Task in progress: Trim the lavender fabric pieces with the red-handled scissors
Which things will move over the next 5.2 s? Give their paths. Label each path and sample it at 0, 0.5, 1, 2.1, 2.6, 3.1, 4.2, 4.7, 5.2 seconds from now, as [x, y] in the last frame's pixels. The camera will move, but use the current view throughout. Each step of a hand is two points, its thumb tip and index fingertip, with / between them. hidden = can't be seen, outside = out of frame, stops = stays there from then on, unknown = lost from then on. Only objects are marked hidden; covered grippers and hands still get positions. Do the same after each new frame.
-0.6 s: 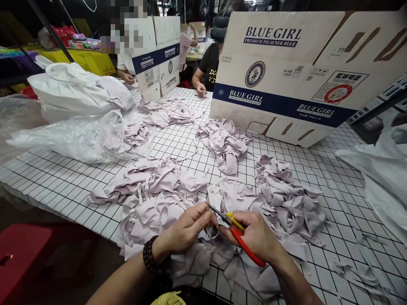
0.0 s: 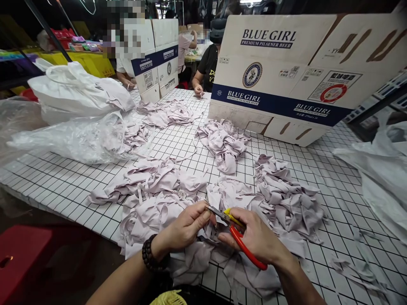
red and yellow handled scissors: [235, 227] [233, 226] [231, 227] [226, 191] [362, 182] [255, 174] [238, 177] [234, 182] [238, 186]
lavender fabric piece: [201, 250] [200, 251] [200, 251] [196, 199] [230, 189] [204, 190] stops
left hand: [212, 212]/[213, 226] [212, 214]/[214, 227] [211, 214]/[213, 227] [167, 185]/[169, 189] [152, 175]/[159, 178] unknown
right hand: [219, 234]/[238, 231] [220, 229]/[239, 231] [220, 227]/[239, 232] [225, 193]/[231, 195] [309, 178]/[327, 176] [233, 178]/[245, 177] [219, 182]/[227, 183] [215, 187]/[223, 188] [217, 185]/[225, 189]

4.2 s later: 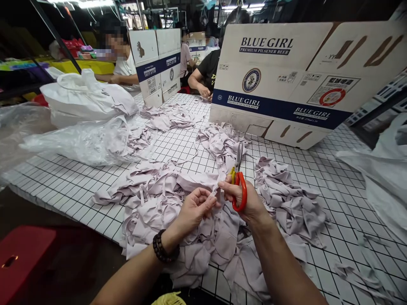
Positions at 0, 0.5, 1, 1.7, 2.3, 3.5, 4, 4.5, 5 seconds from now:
red and yellow handled scissors: [237, 178] [233, 183] [237, 187] [231, 188] [232, 192] [232, 200] [239, 229] [235, 225] [236, 229]
left hand: [218, 199]/[213, 200] [208, 195]/[211, 199] [199, 200]/[196, 201] [201, 193]/[214, 210] [205, 204]/[217, 208] [211, 209]/[215, 217] [212, 206]/[214, 217] [212, 209]/[212, 221] [212, 210]/[214, 222]
right hand: [218, 183]/[226, 184] [214, 188]/[223, 189] [217, 186]/[224, 190] [211, 189]/[223, 193] [213, 191]/[223, 195] [212, 201]/[219, 206] [227, 236]/[241, 229] [224, 230]/[236, 227] [222, 235]/[238, 233]

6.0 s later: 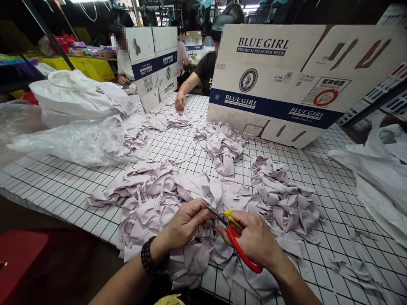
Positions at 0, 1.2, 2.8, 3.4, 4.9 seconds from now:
red and yellow handled scissors: [231, 227] [254, 199] [323, 162] [225, 204] [261, 243]
lavender fabric piece: [198, 188] [172, 91] [166, 122] stops
lavender fabric piece: hidden hidden [207, 182] [205, 187] [222, 195]
left hand: [209, 211]/[211, 222] [184, 94]/[184, 100] [200, 148]/[195, 156] [209, 192]/[209, 195] [234, 180]/[235, 176]
right hand: [219, 228]/[241, 234] [234, 195]/[243, 202] [279, 159]/[289, 159] [220, 208]/[228, 209] [244, 232]/[242, 239]

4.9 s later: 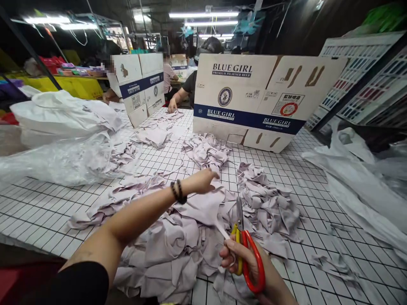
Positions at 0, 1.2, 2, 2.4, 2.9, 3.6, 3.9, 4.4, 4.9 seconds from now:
red and yellow handled scissors: [244, 246] [211, 219] [215, 231] [214, 232] [215, 234] [215, 236] [216, 237] [215, 237] [196, 181]
lavender fabric piece: [207, 203] [193, 194] [188, 195] [188, 195] [189, 196] [188, 196] [188, 197] stops
left hand: [218, 187]/[219, 183] [192, 216]/[194, 225] [190, 217]/[191, 230] [191, 220]/[192, 232] [192, 223]/[194, 231] [190, 222]/[190, 235] [190, 222]/[191, 235] [189, 221]/[195, 230] [183, 221]/[189, 231]
right hand: [227, 237]/[227, 245] [195, 218]/[199, 215] [207, 240]/[218, 235] [206, 240]/[216, 235] [208, 239]/[218, 235] [204, 239]/[220, 240] [206, 239]/[221, 239] [204, 240]/[223, 239] [189, 185]/[195, 185]

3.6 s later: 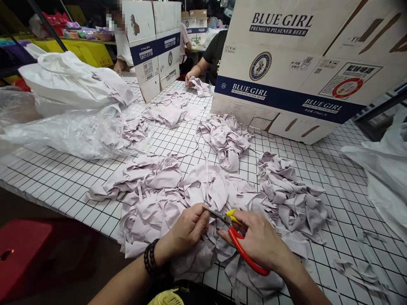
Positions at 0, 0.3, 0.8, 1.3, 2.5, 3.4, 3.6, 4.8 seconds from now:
red and yellow handled scissors: [235, 230] [235, 230] [234, 230] [213, 167] [281, 265] [241, 204] [239, 213] [245, 238]
lavender fabric piece: [207, 185] [207, 185] [207, 186] [203, 188] [207, 212] [191, 205] [191, 200] [194, 200]
left hand: [209, 213]/[207, 225] [209, 212]/[208, 225] [208, 211]/[212, 220] [202, 211]/[206, 220] [234, 218]/[235, 223] [207, 212]/[215, 219] [208, 212]/[215, 218] [218, 221]/[220, 233]
right hand: [221, 231]/[240, 235] [223, 230]/[240, 234] [222, 231]/[243, 233] [205, 171]/[211, 171] [258, 241]/[262, 252] [223, 199]/[227, 195] [221, 208]/[226, 205] [230, 238]/[248, 239]

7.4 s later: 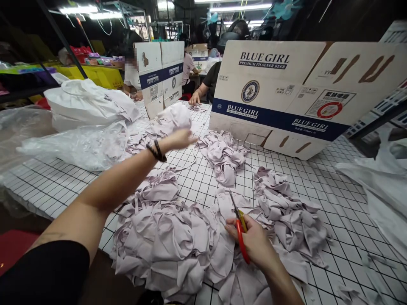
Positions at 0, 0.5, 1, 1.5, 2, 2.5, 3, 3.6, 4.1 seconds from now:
red and yellow handled scissors: [240, 227] [224, 215] [206, 249] [213, 228] [211, 223] [226, 243] [223, 245] [224, 247] [223, 249]
lavender fabric piece: [173, 119] [167, 131] stops
lavender fabric piece: [220, 246] [210, 241] [186, 269] [190, 257] [193, 254] [189, 264] [188, 267] stops
left hand: [198, 141]/[193, 140] [204, 213]/[207, 225] [202, 216]/[206, 223] [202, 234]/[207, 239] [194, 225]/[199, 232] [197, 224]/[201, 234] [198, 228]/[198, 242] stops
right hand: [223, 224]/[230, 222] [210, 214]/[218, 214] [211, 247]/[207, 252] [197, 230]/[200, 220] [196, 221]/[197, 219] [214, 246]/[229, 247] [213, 246]/[224, 246] [210, 249]/[225, 249] [210, 252]/[226, 255]

